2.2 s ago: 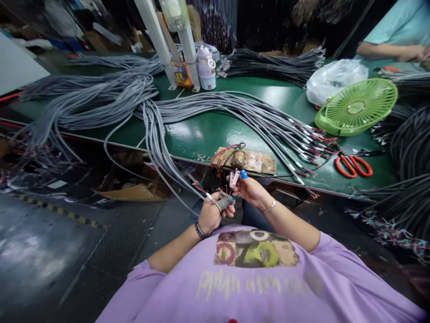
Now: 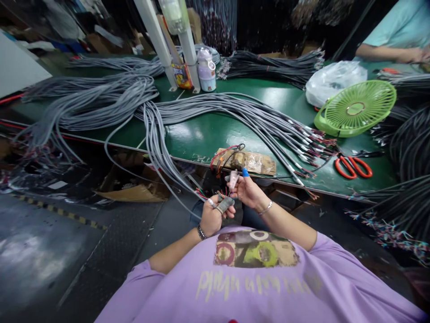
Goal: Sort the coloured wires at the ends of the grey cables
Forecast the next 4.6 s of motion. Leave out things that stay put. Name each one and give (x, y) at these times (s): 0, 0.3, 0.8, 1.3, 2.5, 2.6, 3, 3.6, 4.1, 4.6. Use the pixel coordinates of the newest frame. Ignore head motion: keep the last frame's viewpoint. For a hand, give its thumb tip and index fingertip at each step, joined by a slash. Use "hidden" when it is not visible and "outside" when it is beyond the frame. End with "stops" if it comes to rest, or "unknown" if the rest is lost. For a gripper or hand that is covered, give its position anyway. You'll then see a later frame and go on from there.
left hand: (231, 198)/(231, 202) (227, 195)/(228, 199) (230, 194)/(230, 198) (229, 200)/(228, 202) (232, 192)/(233, 198) (232, 192)/(232, 198) (234, 194)/(234, 201) (237, 207)/(233, 210) (230, 203)/(229, 208) (228, 199)/(228, 204)
right hand: (242, 168)/(229, 179) (238, 171)/(230, 179) (238, 167)/(230, 176) (239, 177)/(231, 188) (238, 170)/(228, 180) (236, 171)/(229, 180) (236, 170)/(228, 178) (232, 201)/(233, 202) (234, 195)/(232, 197) (231, 194)/(235, 196)

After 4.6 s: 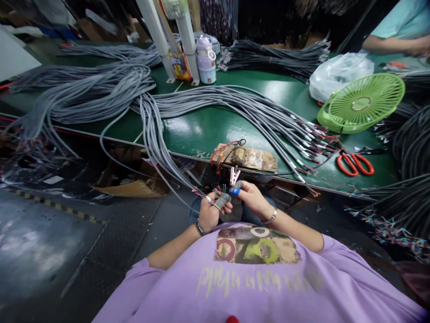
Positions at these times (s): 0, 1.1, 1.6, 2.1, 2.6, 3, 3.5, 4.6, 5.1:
left hand: (228, 196)/(228, 201) (230, 194)/(230, 199) (234, 190)/(233, 197) (233, 196)/(232, 201) (232, 192)/(233, 198) (233, 191)/(232, 197) (227, 194)/(227, 201) (238, 212)/(236, 210) (227, 211)/(224, 214)
right hand: (231, 191)/(235, 193) (240, 171)/(232, 180) (239, 164)/(229, 174) (242, 165)/(228, 175) (237, 167)/(229, 175) (240, 166)/(229, 175) (245, 170)/(239, 180) (233, 204)/(231, 204) (237, 218)/(231, 213)

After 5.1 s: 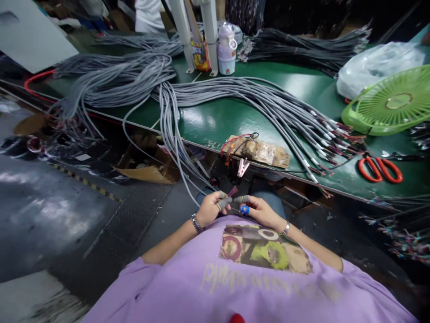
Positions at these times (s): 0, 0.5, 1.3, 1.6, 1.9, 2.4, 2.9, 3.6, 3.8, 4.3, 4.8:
bunch of grey cables with coloured wire ends: (175, 147) (182, 145) (182, 147) (180, 143) (175, 140) stops
left hand: (232, 201)/(229, 204) (212, 190)/(212, 191) (226, 194)/(225, 198) (236, 196)/(233, 196) (238, 195)/(235, 196) (237, 192)/(235, 195) (238, 193)/(236, 198) (237, 193)/(237, 198) (237, 192)/(236, 197) (235, 190)/(234, 195) (242, 185)/(241, 191)
right hand: (241, 209)/(236, 204) (251, 207)/(248, 205) (248, 204)/(244, 203) (234, 192)/(236, 191) (233, 190)/(236, 190) (233, 188)/(234, 187) (235, 188)/(234, 187) (235, 188)/(236, 189) (236, 187)/(238, 189) (251, 174)/(248, 182) (247, 167)/(244, 175)

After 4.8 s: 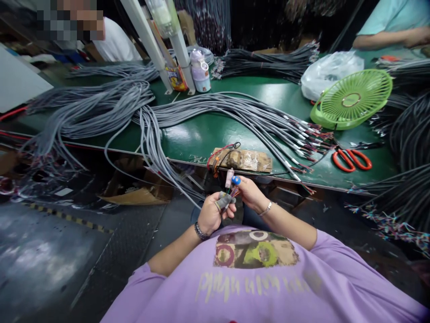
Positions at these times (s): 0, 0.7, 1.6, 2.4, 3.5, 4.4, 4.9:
left hand: (232, 196)/(232, 201) (230, 196)/(231, 201) (231, 200)/(231, 205) (229, 198)/(229, 203) (234, 206)/(233, 209) (227, 200)/(228, 205) (231, 195)/(231, 201)
right hand: (233, 177)/(233, 184) (234, 172)/(229, 183) (233, 171)/(225, 179) (236, 174)/(227, 187) (227, 200)/(230, 200) (226, 194)/(227, 196) (233, 170)/(225, 180)

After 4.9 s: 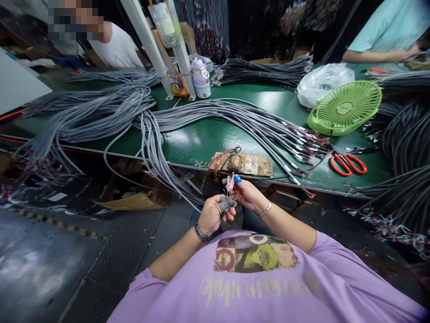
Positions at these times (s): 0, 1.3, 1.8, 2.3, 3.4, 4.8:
right hand: (235, 174)/(226, 183) (232, 174)/(228, 180) (234, 173)/(228, 182) (235, 173)/(227, 182) (230, 199)/(232, 201) (226, 202)/(230, 203)

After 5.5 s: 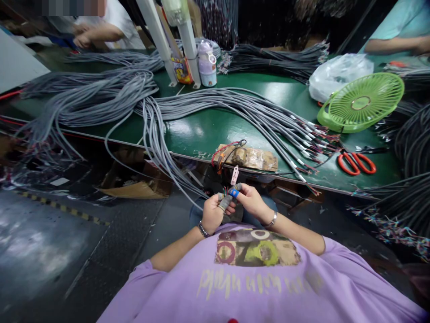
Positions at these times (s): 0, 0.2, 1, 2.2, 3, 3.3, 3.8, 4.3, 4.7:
right hand: (231, 192)/(233, 194) (238, 179)/(238, 186) (240, 164)/(230, 174) (241, 177)/(236, 188) (240, 165)/(231, 176) (244, 169)/(234, 182) (232, 192)/(234, 194) (245, 169)/(234, 182) (241, 164)/(231, 173)

